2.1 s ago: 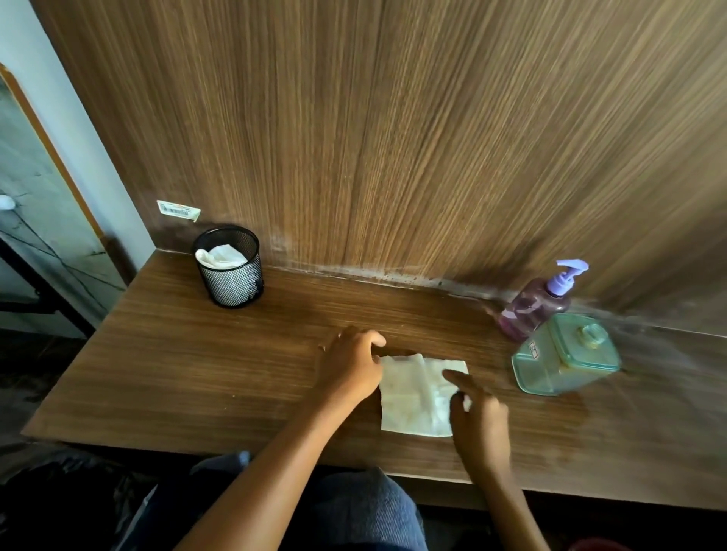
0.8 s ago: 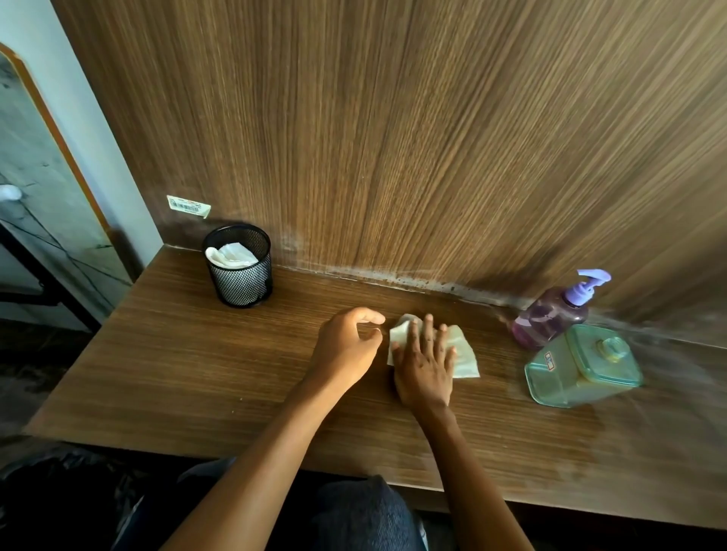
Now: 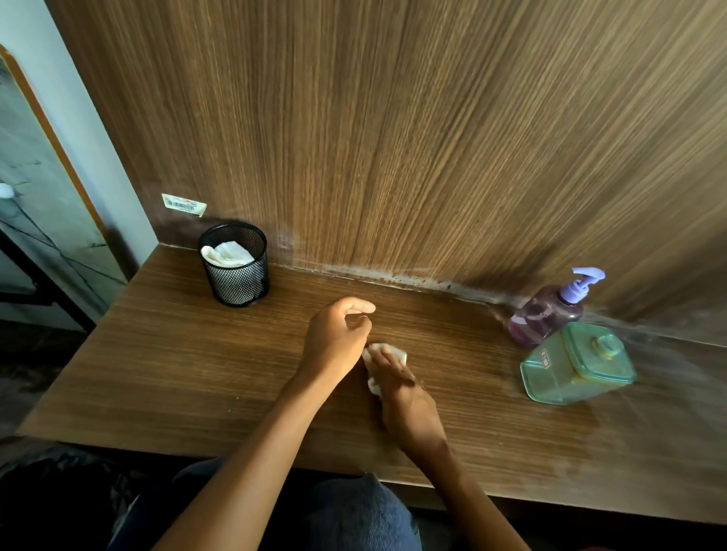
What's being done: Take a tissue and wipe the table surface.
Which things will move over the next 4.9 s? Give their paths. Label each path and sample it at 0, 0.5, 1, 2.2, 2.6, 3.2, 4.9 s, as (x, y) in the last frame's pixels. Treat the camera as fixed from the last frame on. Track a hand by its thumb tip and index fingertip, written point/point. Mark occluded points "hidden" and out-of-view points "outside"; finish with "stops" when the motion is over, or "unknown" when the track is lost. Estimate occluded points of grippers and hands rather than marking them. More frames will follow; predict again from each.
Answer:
white tissue: (385, 364) (459, 385) (395, 326) (392, 355) (475, 405) (486, 401) (326, 294)
left hand: (362, 314)/(376, 305) (363, 313)/(377, 306) (353, 309)/(367, 300) (366, 316)/(381, 309) (366, 319)/(387, 315) (364, 317)/(385, 313) (272, 266)/(208, 240)
right hand: (380, 379)/(365, 347) (417, 383)/(449, 355) (360, 338)/(370, 308) (342, 378)/(360, 336) (423, 404)/(455, 371) (442, 403)/(466, 369) (283, 312)/(312, 281)

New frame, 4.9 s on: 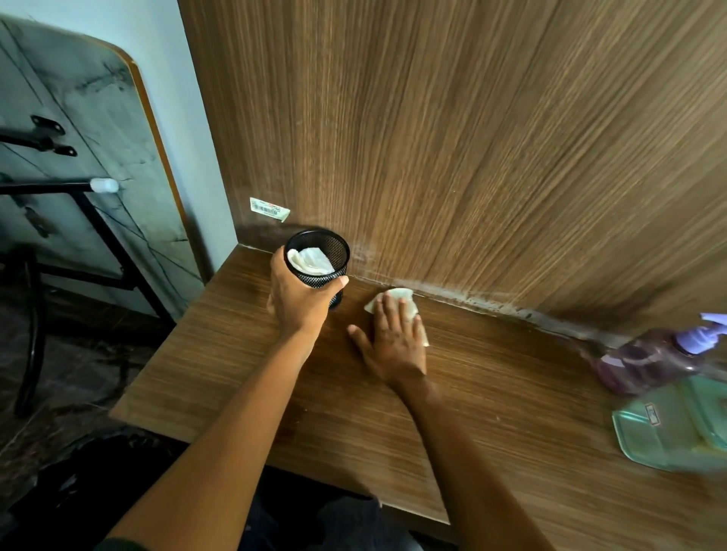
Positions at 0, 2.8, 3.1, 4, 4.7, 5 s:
white tissue: (396, 309) (328, 356) (314, 420) (462, 432) (524, 390) (559, 379)
black mesh cup holding tissues: (317, 266) (348, 267) (363, 282) (361, 294) stops
left hand: (349, 277)/(289, 245) (372, 284)/(331, 237) (382, 303)/(345, 252) (393, 303)/(348, 232) (441, 334)/(460, 335) (425, 330)/(443, 331)
right hand: (352, 324)/(381, 294) (288, 397)/(277, 366) (305, 470)/(279, 437) (423, 455)/(451, 402) (484, 390)/(504, 361) (521, 379)/(540, 355)

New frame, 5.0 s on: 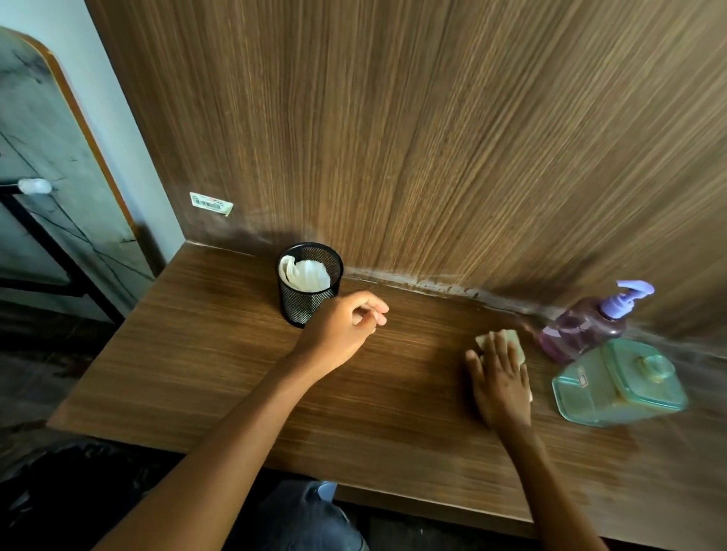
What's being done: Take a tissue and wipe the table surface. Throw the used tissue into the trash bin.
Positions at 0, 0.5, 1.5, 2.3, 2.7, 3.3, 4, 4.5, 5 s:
white tissue: (504, 352) (388, 349) (430, 359) (236, 426) (140, 411) (106, 509) hidden hidden hidden
green translucent square bottle: (618, 383) (618, 383) (618, 383) (618, 383) (618, 383) (618, 383) (618, 383) (618, 383) (590, 376)
left hand: (372, 315)/(388, 314) (372, 324)/(388, 322) (439, 371)/(434, 369) (185, 324)/(199, 321) outside outside (308, 346)/(329, 338) (560, 377)/(579, 352) (578, 408)/(588, 310)
right hand: (470, 355)/(488, 331) (367, 380)/(366, 337) (448, 361)/(439, 354) (180, 439)/(190, 442) (42, 454)/(38, 430) outside/(11, 536) (326, 360)/(323, 363) (620, 380)/(701, 365) (606, 419)/(642, 356)

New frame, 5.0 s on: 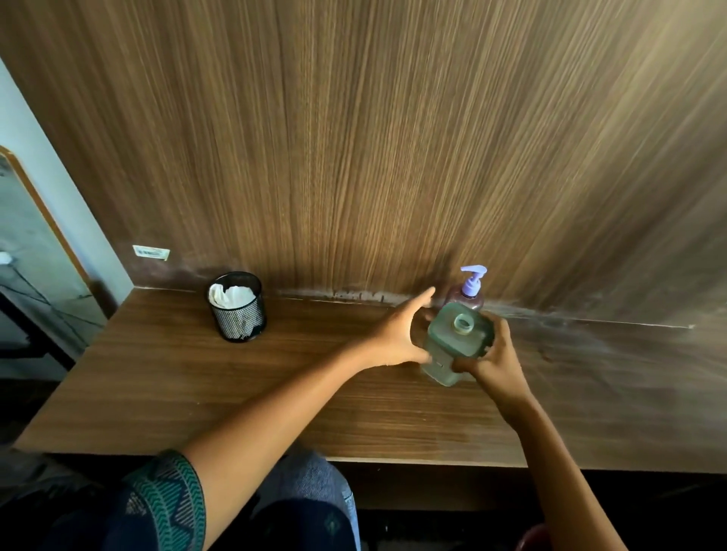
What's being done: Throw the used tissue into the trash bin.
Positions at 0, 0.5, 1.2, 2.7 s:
green translucent square bottle: (457, 342) (316, 335) outside outside
left hand: (430, 360)/(431, 289) (313, 362)/(303, 290) outside outside
right hand: (451, 364)/(471, 316) (332, 363)/(311, 286) outside (27, 458)/(27, 464)

